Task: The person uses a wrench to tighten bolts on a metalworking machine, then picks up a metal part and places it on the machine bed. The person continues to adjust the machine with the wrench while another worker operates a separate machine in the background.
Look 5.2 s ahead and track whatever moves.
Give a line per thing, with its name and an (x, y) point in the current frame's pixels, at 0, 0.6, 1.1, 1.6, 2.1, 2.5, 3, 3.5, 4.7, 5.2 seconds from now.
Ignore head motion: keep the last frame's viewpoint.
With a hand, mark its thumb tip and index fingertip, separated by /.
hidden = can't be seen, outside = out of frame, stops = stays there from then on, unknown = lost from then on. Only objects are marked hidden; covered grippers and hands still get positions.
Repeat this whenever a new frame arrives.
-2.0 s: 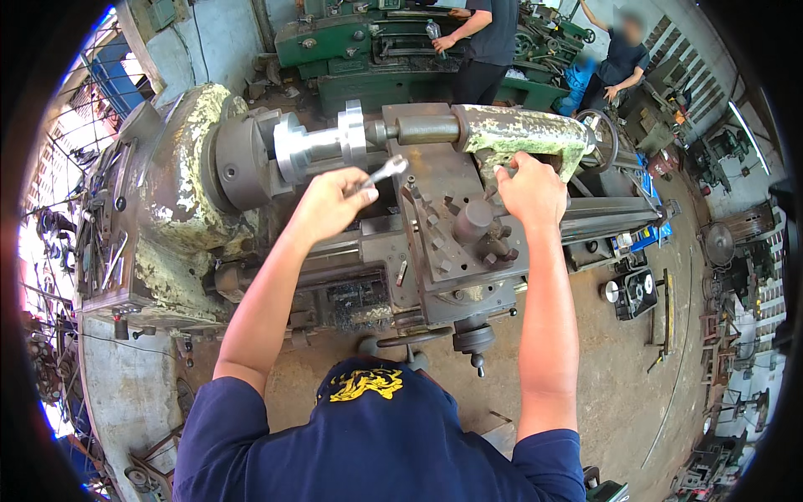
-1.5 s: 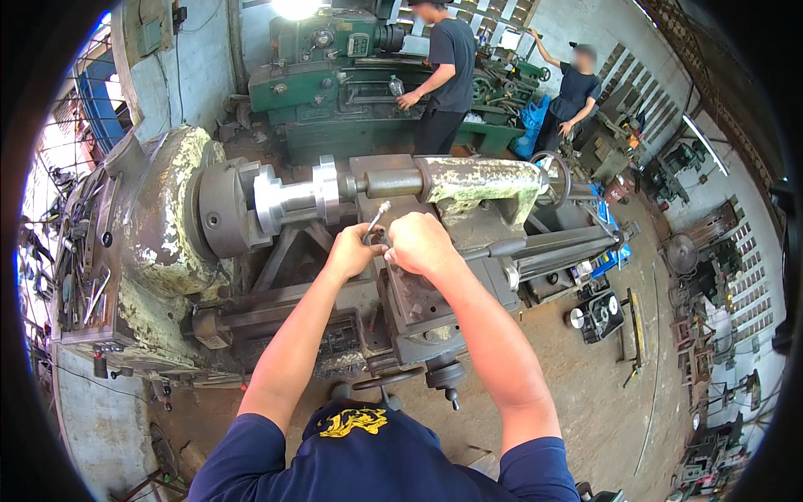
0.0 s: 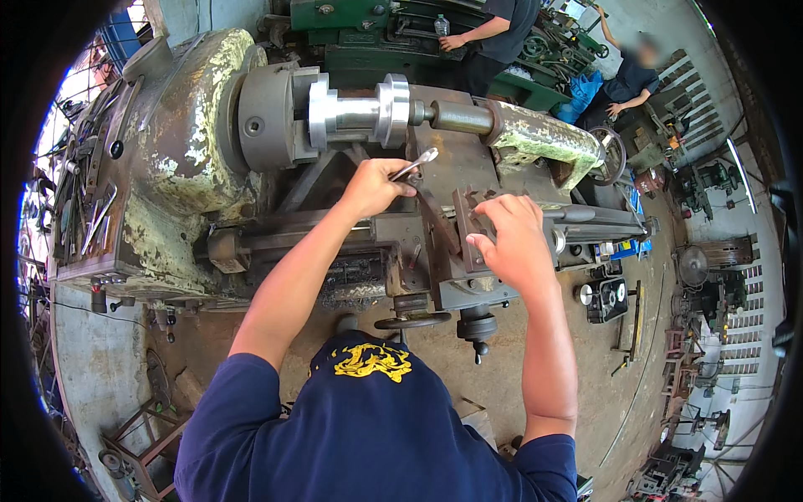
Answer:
silver combination wrench: (404, 171) (309, 197) (387, 281) (428, 209) (428, 195) (369, 198) (359, 215) (70, 253) hidden (162, 247)
dark lathe tool holder with curved tip: (435, 217) (428, 249) (421, 279) (469, 395) (478, 408) (481, 404) (473, 386) (445, 338) (428, 349) (395, 339)
thin metal shim strip: hidden hidden hidden (451, 219) (448, 210) (391, 197) hidden hidden hidden hidden
left hand: (408, 190)/(413, 172) (315, 198)/(320, 191) (387, 282)/(412, 264) (448, 228)/(439, 217) (441, 214)/(438, 206) (377, 207)/(377, 201) (354, 219)/(357, 212) (102, 220)/(86, 207) (114, 100)/(116, 92) (184, 264)/(189, 263)
right hand: (475, 239)/(483, 220) (442, 292)/(451, 279) (411, 301)/(427, 271) (456, 401)/(465, 406) (464, 413)/(469, 425) (467, 411)/(473, 421) (463, 396)/(471, 397) (440, 348)/(449, 343) (428, 358)/(435, 350) (396, 347)/(403, 338)

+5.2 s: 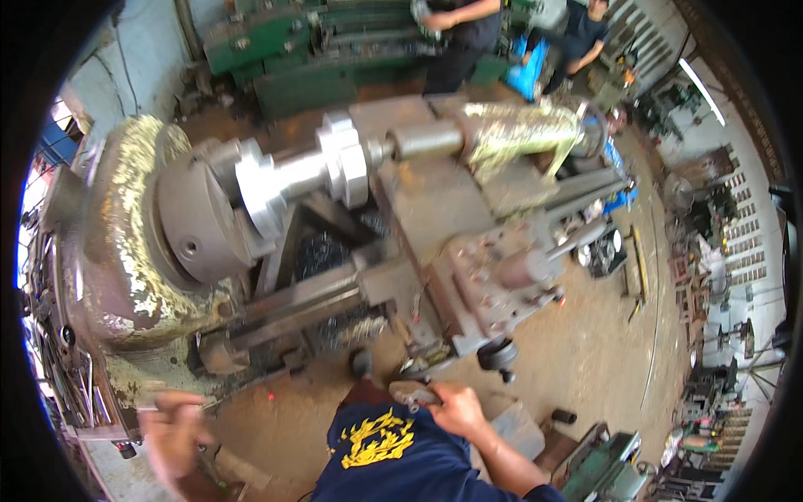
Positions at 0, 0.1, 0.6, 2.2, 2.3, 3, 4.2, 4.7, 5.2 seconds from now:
silver combination wrench: (161, 404) (259, 395) (319, 429) hidden hidden (356, 353) (387, 371) (392, 327) (397, 276)
dark lathe tool holder with curved tip: (420, 395) (418, 402) (393, 413) (390, 395) (384, 392) (378, 370) (418, 371) (428, 322) (437, 276)
left hand: (190, 412)/(193, 407) (275, 418)/(279, 411) (328, 435)/(328, 433) (326, 403)/(327, 399) (325, 401)/(325, 397) (365, 360)/(376, 363) (405, 335)/(397, 342) (423, 297)/(396, 312) (435, 259)/(407, 260)
right hand: (424, 403)/(428, 391) (421, 408)/(425, 398) (398, 417)/(405, 407) (389, 405)/(398, 402) (387, 405)/(395, 401) (361, 368)/(359, 380) (431, 405)/(446, 401) (443, 357)/(453, 348) (457, 325)/(464, 321)

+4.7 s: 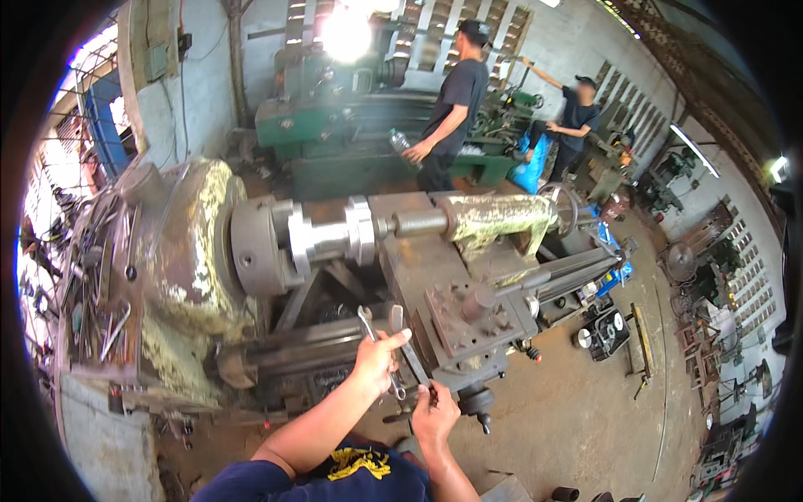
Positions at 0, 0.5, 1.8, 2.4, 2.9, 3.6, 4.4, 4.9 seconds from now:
silver combination wrench: (381, 353) (390, 318) (416, 308) (425, 320) stops
dark lathe tool holder with curved tip: (410, 354) (421, 321) (438, 322) (438, 316) stops
left hand: (407, 331)/(386, 341) (419, 307)/(399, 307) (441, 329)/(425, 305) (443, 337)/(428, 309) (443, 336)/(431, 313) (446, 338)/(427, 296) (446, 347)/(427, 304) (446, 348)/(430, 315)
right hand: (422, 387)/(431, 381) (435, 361)/(442, 360) (446, 366)/(450, 356) (460, 328)/(466, 329) (456, 328)/(467, 333) (458, 327)/(474, 331) (448, 321)/(457, 319) (448, 320)/(459, 319)

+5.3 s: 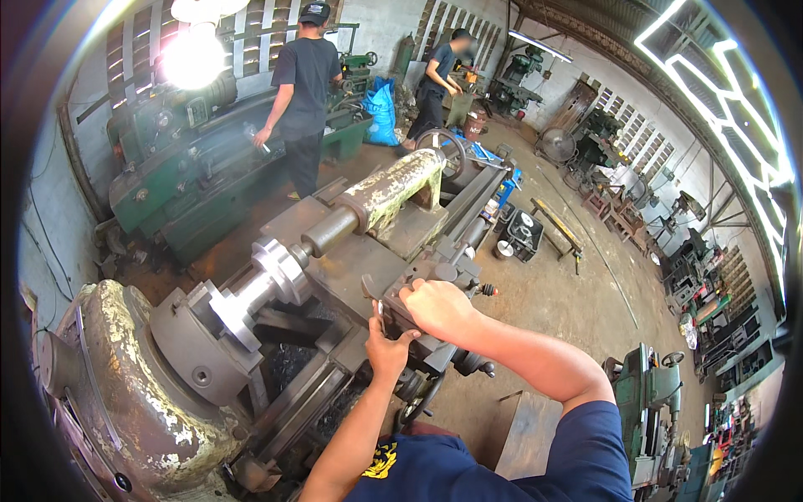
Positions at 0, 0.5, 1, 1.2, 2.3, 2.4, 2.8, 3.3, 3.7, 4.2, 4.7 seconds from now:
left hand: (415, 330)/(390, 323) (417, 328)/(389, 320) (420, 326)/(392, 319) (420, 326)/(392, 320) (422, 327)/(388, 306) (423, 328)/(383, 303) (423, 329)/(379, 301) (421, 330)/(376, 301) (422, 330)/(378, 303) (421, 328)/(383, 304) (415, 328)/(386, 317)
right hand: (407, 309)/(420, 305) (417, 308)/(420, 302) (402, 284)/(406, 284) (401, 288)/(406, 286) (403, 287)/(411, 278) (397, 290)/(410, 280) (405, 287)/(408, 279) (395, 289)/(414, 283) (405, 292)/(412, 285) (394, 297)/(408, 288) (388, 292)/(403, 283)

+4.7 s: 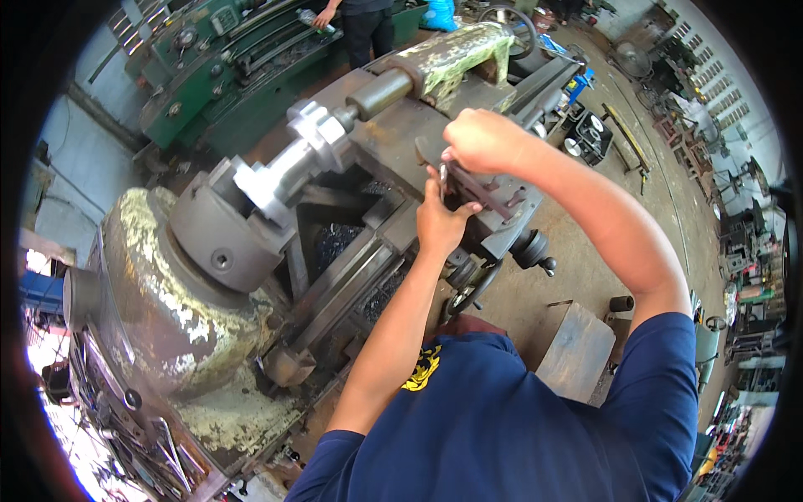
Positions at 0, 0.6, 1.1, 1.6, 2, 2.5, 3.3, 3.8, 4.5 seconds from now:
silver combination wrench: (443, 186) (447, 199) (439, 226) (489, 248) (498, 258) (503, 258) (511, 247) (495, 258) (478, 230)
left hand: (474, 206)/(443, 190) (478, 207)/(447, 191) (434, 209)/(444, 203) (481, 223)/(484, 228) (491, 227)/(493, 239) (491, 211)/(497, 227) (493, 203)/(496, 222) (461, 220)/(467, 232) (470, 194)/(477, 211)
right hand: (446, 158)/(465, 149) (495, 173)/(495, 157) (462, 272)/(462, 237) (499, 281)/(487, 261) (501, 296)/(500, 255) (508, 276)/(503, 239) (520, 253)/(500, 229) (495, 265)/(479, 243) (480, 226)/(462, 214)

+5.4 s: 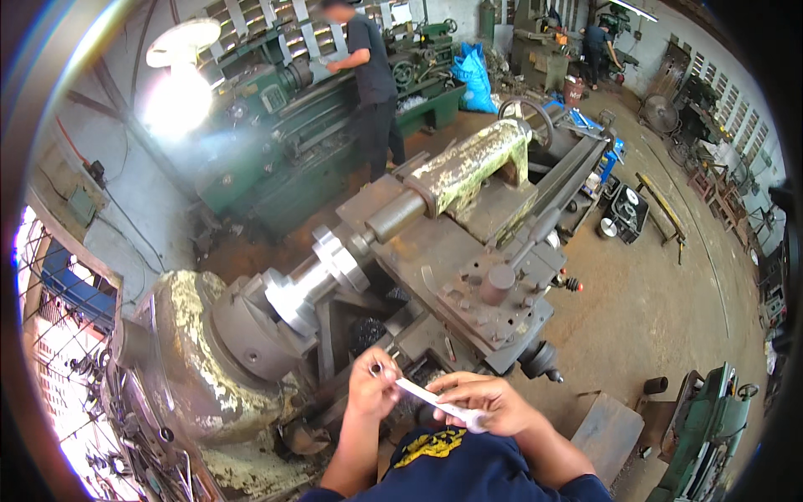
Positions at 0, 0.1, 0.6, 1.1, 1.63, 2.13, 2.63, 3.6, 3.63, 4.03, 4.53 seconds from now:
silver combination wrench: (424, 395) (421, 400) (473, 356) (486, 351) (480, 351) (445, 355) (481, 377) (489, 371) (490, 370) (500, 369) (500, 364)
left hand: (395, 369)/(391, 367) (399, 357)/(392, 352) (460, 316)/(457, 307) (456, 300)/(460, 298) (457, 300)/(459, 307) (409, 328)/(414, 332) (455, 330)/(461, 316) (472, 320)/(475, 318) (472, 320)/(475, 319) (471, 320)/(472, 321) (475, 314)/(473, 326)
right hand: (456, 411)/(436, 397) (471, 421)/(446, 401) (475, 383)/(467, 361) (491, 373)/(478, 349) (482, 365)/(468, 366) (414, 363)/(422, 391) (478, 392)/(454, 390) (488, 386)/(466, 382) (489, 386)/(467, 381) (502, 382)/(477, 376) (500, 376)/(475, 380)

